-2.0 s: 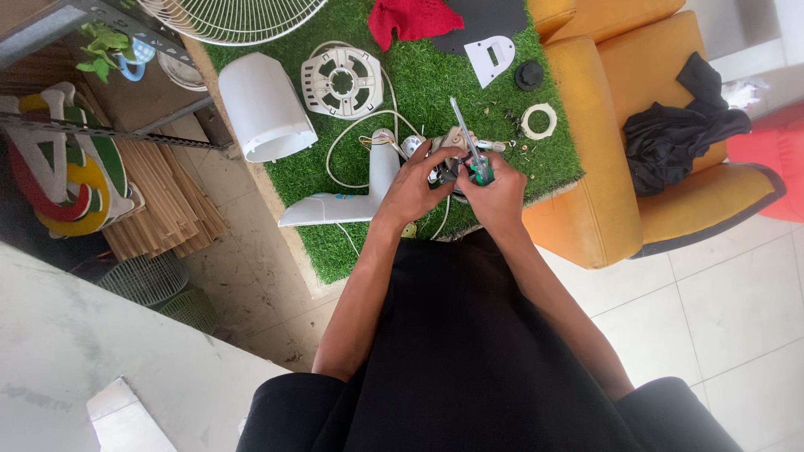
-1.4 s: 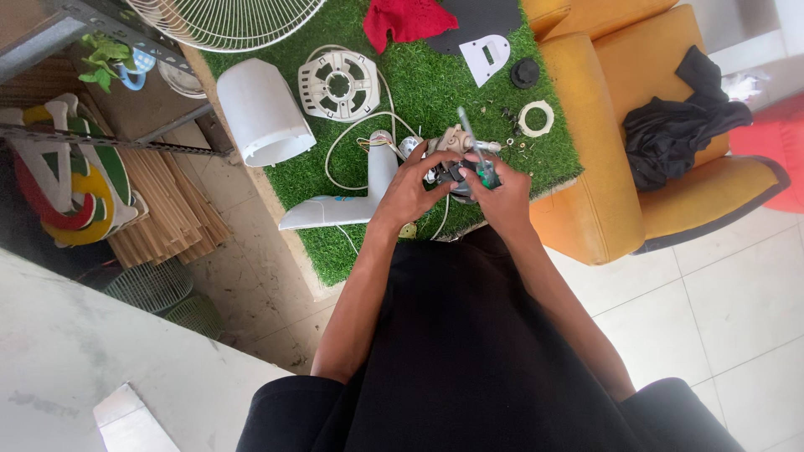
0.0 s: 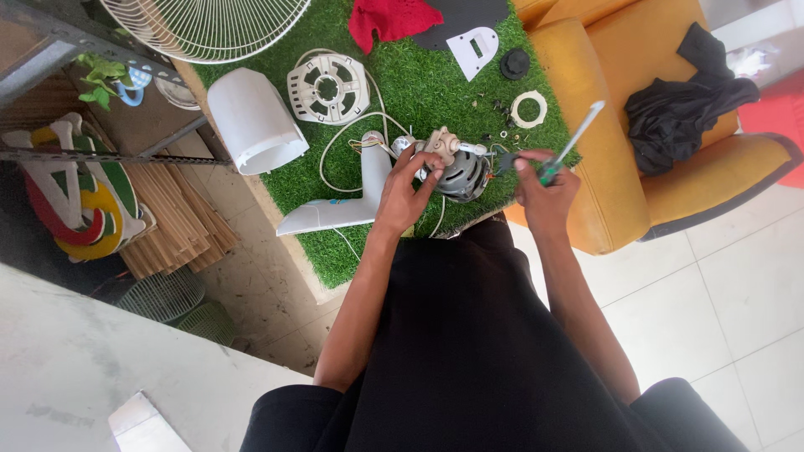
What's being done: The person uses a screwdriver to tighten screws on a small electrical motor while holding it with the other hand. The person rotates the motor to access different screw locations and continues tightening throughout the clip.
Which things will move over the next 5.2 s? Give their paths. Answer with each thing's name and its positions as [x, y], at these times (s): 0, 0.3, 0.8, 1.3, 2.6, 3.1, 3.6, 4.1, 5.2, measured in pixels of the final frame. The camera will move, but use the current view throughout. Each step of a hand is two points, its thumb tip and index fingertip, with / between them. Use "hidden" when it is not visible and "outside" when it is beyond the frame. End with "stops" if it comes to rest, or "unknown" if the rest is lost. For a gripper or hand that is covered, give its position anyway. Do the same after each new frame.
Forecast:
green-handled screwdriver: [563, 153] [582, 158] [559, 157] [546, 156] [534, 157] [533, 158] [533, 156] [527, 153] [502, 151]
grey metal fan motor with gearbox: [456, 167] [453, 174] [458, 178] [461, 175] [452, 179] stops
small black capacitor with wires: [506, 162] [554, 146] [547, 147] [534, 143] [533, 153] [530, 156] [521, 157] [516, 154] [505, 164]
left hand: [442, 170]/[440, 160] [430, 179]/[420, 161] [432, 185]/[415, 154] [436, 179]/[421, 149] [428, 192]/[412, 157] stops
right hand: [517, 161]/[517, 156] [559, 154]/[554, 149] [542, 156]/[535, 157] [525, 154]/[525, 154] [512, 164]/[516, 168] [510, 176]/[512, 172] [508, 174]/[514, 175] [506, 170]/[504, 167] [496, 169]/[500, 169]

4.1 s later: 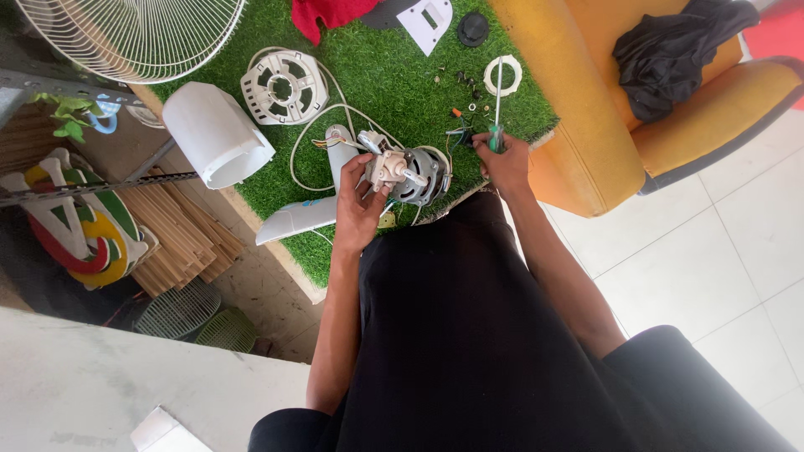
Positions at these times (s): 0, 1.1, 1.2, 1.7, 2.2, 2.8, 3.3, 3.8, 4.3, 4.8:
green-handled screwdriver: [496, 122] [470, 123] [477, 121] [518, 118] [512, 165] [483, 160] [482, 158] [518, 175] [516, 188] [540, 172]
grey metal fan motor with gearbox: [411, 173] [409, 174] [410, 175] [410, 173] [419, 176] [410, 188] [422, 192] [426, 194] [438, 191] [437, 186]
small black capacitor with wires: [466, 137] [456, 151] stops
left hand: [388, 188]/[369, 155] [388, 189]/[368, 157] [388, 190]/[368, 158] [387, 187]/[374, 157] [397, 186]/[384, 158] [392, 201]/[372, 181] [413, 209]/[406, 181] [429, 215]/[394, 164] [447, 215]/[426, 167] [446, 200]/[425, 166]
right hand: [477, 144]/[474, 141] [467, 145]/[471, 143] [471, 142]/[474, 140] [498, 135]/[498, 136] [491, 182]/[486, 178] [493, 195]/[488, 154] [481, 223]/[483, 160] [509, 184]/[511, 171] [504, 198]/[508, 185] [531, 179]/[536, 167]

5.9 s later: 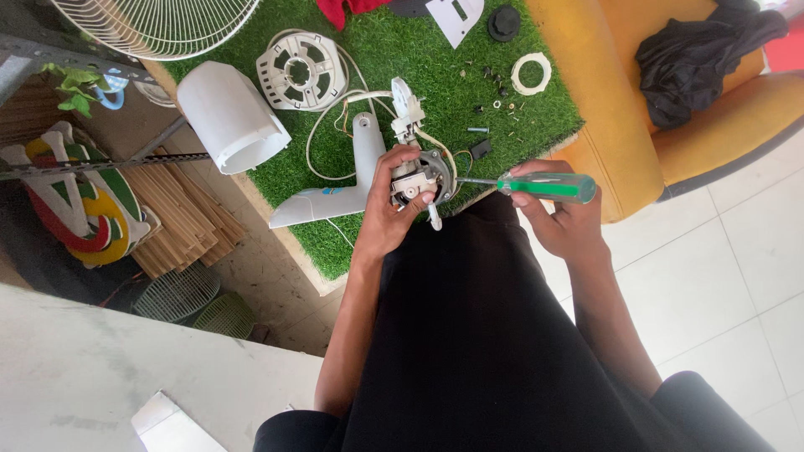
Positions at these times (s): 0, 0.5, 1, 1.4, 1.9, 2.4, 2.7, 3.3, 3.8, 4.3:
green-handled screwdriver: [523, 185] [517, 183] [509, 183] [500, 184] [497, 178] [554, 180] [564, 197] [544, 207] [561, 193] [591, 193]
grey metal fan motor with gearbox: [421, 180] [430, 176] [432, 176] [434, 176] [443, 172] [466, 183] [472, 189] [456, 187] [462, 190] [467, 193]
left hand: [437, 197]/[420, 154] [447, 192]/[431, 153] [451, 192]/[435, 150] [452, 194]/[437, 151] [462, 196]/[444, 143] [481, 212]/[475, 158] [474, 213]/[481, 160] [460, 205]/[457, 159] [470, 215]/[468, 168] [479, 225]/[465, 149]
right hand: [515, 194]/[518, 182] [505, 194]/[506, 180] [497, 193]/[501, 171] [483, 195]/[494, 173] [485, 195]/[486, 170] [541, 196]/[555, 173] [564, 199]/[565, 186] [555, 227]/[551, 197] [563, 206]/[570, 173] [602, 200]/[626, 184]

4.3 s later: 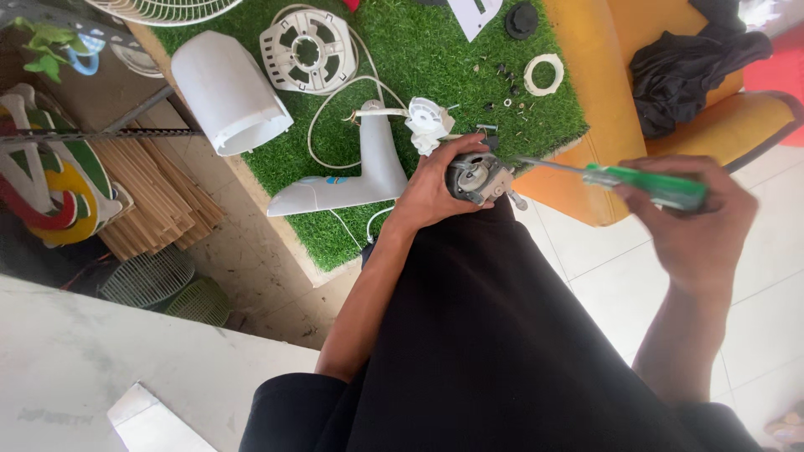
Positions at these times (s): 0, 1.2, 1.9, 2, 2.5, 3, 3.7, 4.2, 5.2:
green-handled screwdriver: [611, 177] [534, 194] [527, 196] [526, 196] [528, 197] [533, 189] [527, 185] [502, 184] [500, 186]
grey metal fan motor with gearbox: [479, 177] [487, 177] [487, 177] [486, 176] [485, 175] [482, 167] [484, 164] [465, 160] [460, 164]
left hand: [489, 210]/[480, 132] [479, 186]/[484, 166] [475, 181]/[480, 166] [474, 181]/[480, 165] [468, 181]/[474, 158] [406, 171]/[405, 147] [476, 191]/[475, 147] [448, 167]/[448, 132] [445, 180]/[444, 146]
right hand: [623, 184]/[646, 169] [487, 210]/[511, 155] [481, 209]/[504, 156] [480, 208]/[504, 155] [481, 210]/[503, 155] [486, 199]/[512, 144] [478, 195]/[514, 141] [468, 186]/[492, 133] [463, 191]/[483, 139]

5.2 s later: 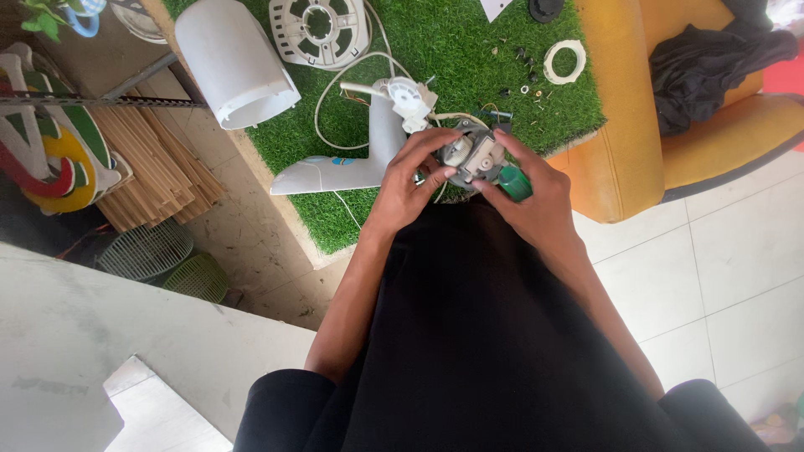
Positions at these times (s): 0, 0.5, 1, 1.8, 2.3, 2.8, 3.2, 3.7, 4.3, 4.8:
green-handled screwdriver: [513, 182] [542, 191] [555, 200] [530, 139] [529, 114] [545, 105] [542, 106] [526, 93] [563, 95] [575, 105]
grey metal fan motor with gearbox: [472, 157] [496, 165] [499, 170] [478, 134] [475, 123] [484, 120] [483, 121] [472, 112] [502, 111] [515, 112]
left hand: [455, 172]/[457, 137] [479, 194]/[482, 150] [451, 174]/[450, 159] [466, 165]/[447, 124] [454, 150]/[442, 115] [461, 155]/[449, 124] [472, 159]/[451, 89] [464, 132]/[447, 68] [476, 156]/[480, 91] [488, 158]/[501, 97]
right hand: [473, 184]/[499, 132] [500, 198]/[526, 140] [507, 207]/[538, 152] [493, 146]/[516, 92] [506, 127]/[507, 80] [510, 114]/[510, 71] [509, 119]/[517, 75] [493, 110]/[505, 68] [540, 105]/[527, 63] [552, 108]/[540, 64]

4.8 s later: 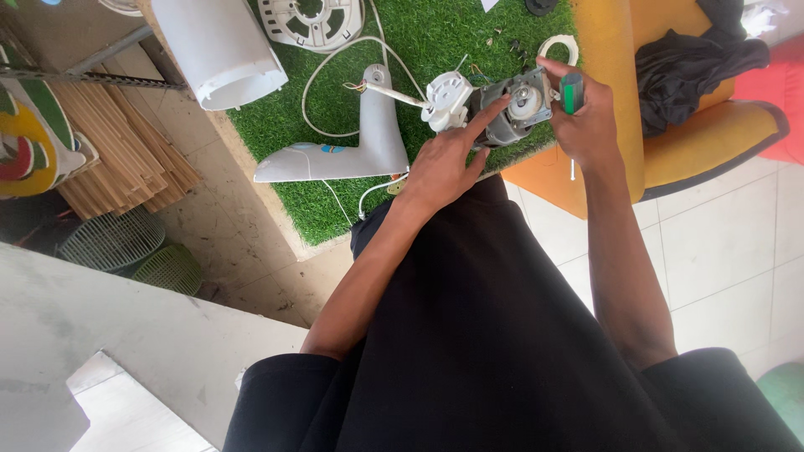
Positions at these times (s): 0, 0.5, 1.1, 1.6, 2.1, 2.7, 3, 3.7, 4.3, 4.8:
green-handled screwdriver: [572, 103] [561, 83] [546, 72] [528, 57] [537, 69] [536, 127] [538, 150] [537, 187] [550, 186] [533, 163]
grey metal fan motor with gearbox: [514, 108] [508, 99] [487, 92] [477, 86] [478, 93] [481, 133] [481, 147] [470, 178] [471, 175] [469, 147]
left hand: [486, 152]/[502, 91] [481, 134]/[478, 87] [486, 126]/[454, 69] [477, 122]/[440, 64] [464, 132]/[442, 76] [470, 151]/[482, 81] [477, 175]/[484, 120] [458, 221]/[468, 148] [454, 220]/[476, 178] [452, 158]/[459, 122]
right hand: [549, 105]/[540, 61] [549, 93]/[539, 50] [519, 81]/[528, 55] [506, 71]/[508, 39] [508, 84]/[506, 41] [507, 134]/[504, 105] [506, 151]/[506, 117] [497, 195]/[501, 163] [504, 193]/[509, 163] [497, 170]/[500, 152]

